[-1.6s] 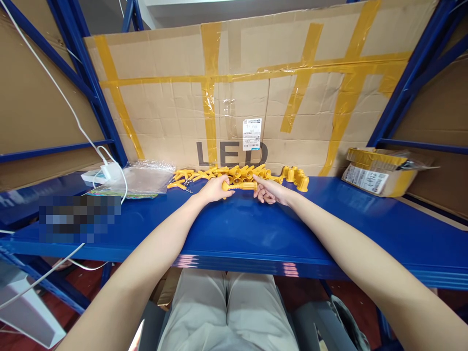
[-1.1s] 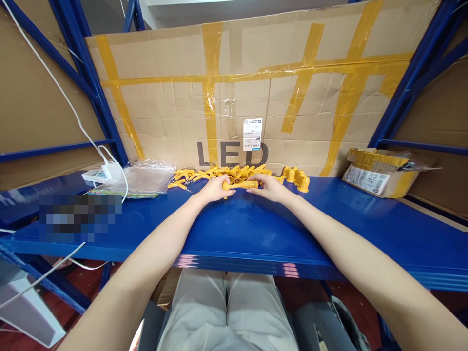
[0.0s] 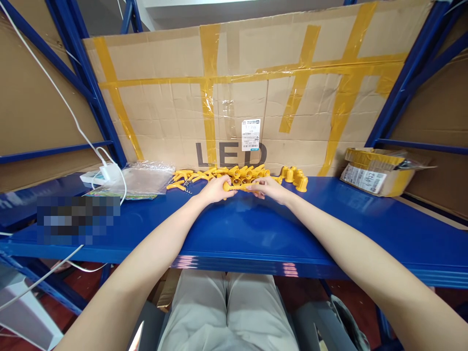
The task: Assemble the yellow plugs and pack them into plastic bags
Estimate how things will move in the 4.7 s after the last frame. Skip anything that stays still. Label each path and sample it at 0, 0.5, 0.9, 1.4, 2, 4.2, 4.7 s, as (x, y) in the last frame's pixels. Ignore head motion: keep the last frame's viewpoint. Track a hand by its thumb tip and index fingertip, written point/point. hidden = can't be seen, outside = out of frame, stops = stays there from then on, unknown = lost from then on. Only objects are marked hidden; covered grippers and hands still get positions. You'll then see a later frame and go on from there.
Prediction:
yellow T-shaped plug handle: (230, 187) (231, 186) (235, 179) (268, 159) (265, 169) hidden hidden
yellow tubular plug cap: (250, 187) (253, 188) (257, 181) (284, 165) (275, 176) hidden hidden
left hand: (236, 192)/(230, 187) (238, 192)/(231, 186) (240, 188)/(236, 170) (233, 187)/(234, 177) (233, 188)/(234, 179) (183, 188)/(180, 181) (181, 188)/(181, 185)
right hand: (245, 188)/(254, 193) (247, 185)/(249, 190) (253, 176)/(254, 178) (285, 161)/(281, 162) (270, 178)/(270, 166) (297, 183)/(302, 183) (296, 183)/(301, 182)

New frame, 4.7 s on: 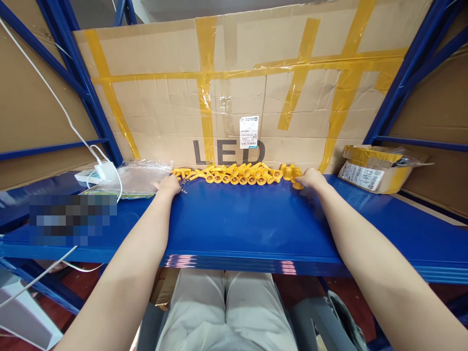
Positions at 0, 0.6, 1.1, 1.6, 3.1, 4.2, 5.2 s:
yellow T-shaped plug handle: (176, 180) (186, 175) (206, 179) (219, 183) (222, 185) stops
yellow tubular plug cap: (298, 184) (294, 185) (277, 176) (253, 185) (246, 185) stops
left hand: (179, 187)/(178, 183) (188, 176)/(187, 172) (210, 182)/(209, 176) (220, 187)/(220, 181) (224, 189)/(225, 186) stops
right hand: (295, 181)/(300, 180) (289, 182)/(294, 181) (277, 183)/(278, 177) (258, 190)/(251, 185) (245, 186)/(243, 180) (247, 179)/(252, 186) (247, 177)/(255, 191)

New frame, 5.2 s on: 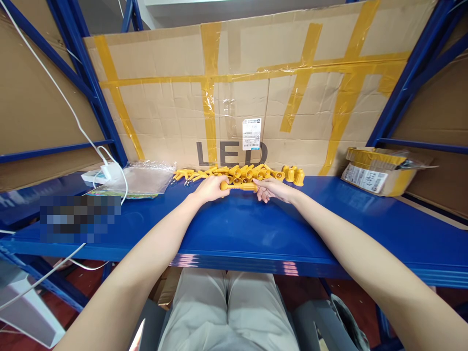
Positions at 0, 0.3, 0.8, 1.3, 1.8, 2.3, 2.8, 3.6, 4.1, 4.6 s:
right hand: (250, 178)/(258, 192) (252, 171)/(255, 190) (251, 192)/(250, 180) (248, 188)/(254, 191) (249, 184)/(249, 188) (247, 194)/(245, 184) (248, 190)/(246, 185) (247, 190)/(246, 188) stops

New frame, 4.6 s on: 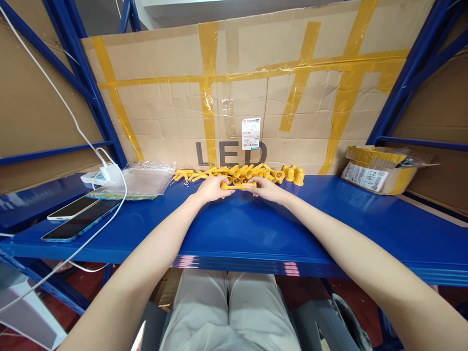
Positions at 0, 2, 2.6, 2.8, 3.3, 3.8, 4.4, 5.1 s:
yellow T-shaped plug handle: hidden hidden hidden hidden hidden hidden (182, 177) (194, 177)
left hand: (234, 191)/(228, 186) (228, 186)/(224, 193) (227, 187)/(224, 193) (227, 187)/(225, 192) (227, 187)/(225, 192) (203, 179)/(203, 177) (193, 184)/(195, 181) (191, 175)/(193, 172)
right hand: (245, 187)/(246, 188) (289, 174)/(283, 166) (293, 172)/(290, 170) (293, 172)/(289, 173) (292, 174)/(289, 170) stops

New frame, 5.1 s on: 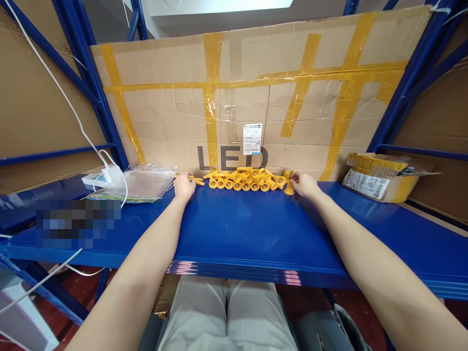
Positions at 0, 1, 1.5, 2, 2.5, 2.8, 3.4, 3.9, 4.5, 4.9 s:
yellow T-shaped plug handle: (195, 180) (203, 197) (202, 198) (213, 196) (219, 193) (221, 193) stops
yellow tubular plug cap: (290, 188) (290, 189) (290, 190) (291, 188) (269, 185) (259, 191) stops
left hand: (192, 179)/(194, 176) (216, 190)/(212, 194) (206, 202)/(199, 202) (212, 199)/(214, 194) (218, 197)/(219, 191) (220, 197)/(220, 191) (222, 198)/(222, 192) stops
right hand: (291, 181)/(289, 179) (292, 181)/(289, 180) (286, 187)/(290, 184) (285, 191)/(293, 190) (273, 190)/(269, 183) (263, 195)/(258, 190) stops

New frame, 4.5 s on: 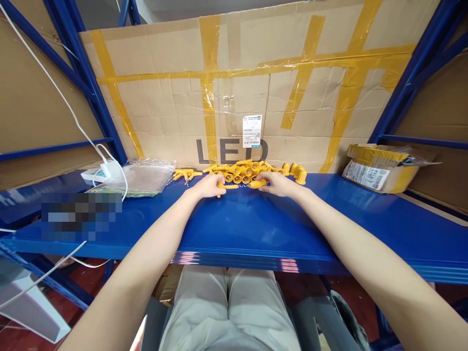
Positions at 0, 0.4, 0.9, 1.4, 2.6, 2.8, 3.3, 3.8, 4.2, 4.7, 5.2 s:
yellow tubular plug cap: (258, 183) (258, 184) (252, 185) stops
left hand: (224, 191)/(223, 186) (224, 191)/(224, 185) (229, 191)/(229, 187) (228, 192)/(229, 186) (228, 192)/(229, 186) (228, 191)/(228, 187) (228, 191)/(229, 186) (228, 191)/(229, 186) (229, 190)/(230, 185) (233, 191)/(229, 186) (234, 190)/(230, 186)
right hand: (260, 189)/(256, 184) (260, 189)/(256, 184) (255, 191)/(250, 185) (252, 189)/(248, 185) (252, 188)/(255, 184) (252, 189)/(256, 185) (252, 173)/(256, 193) (251, 191)/(254, 187) (253, 178)/(254, 194) stops

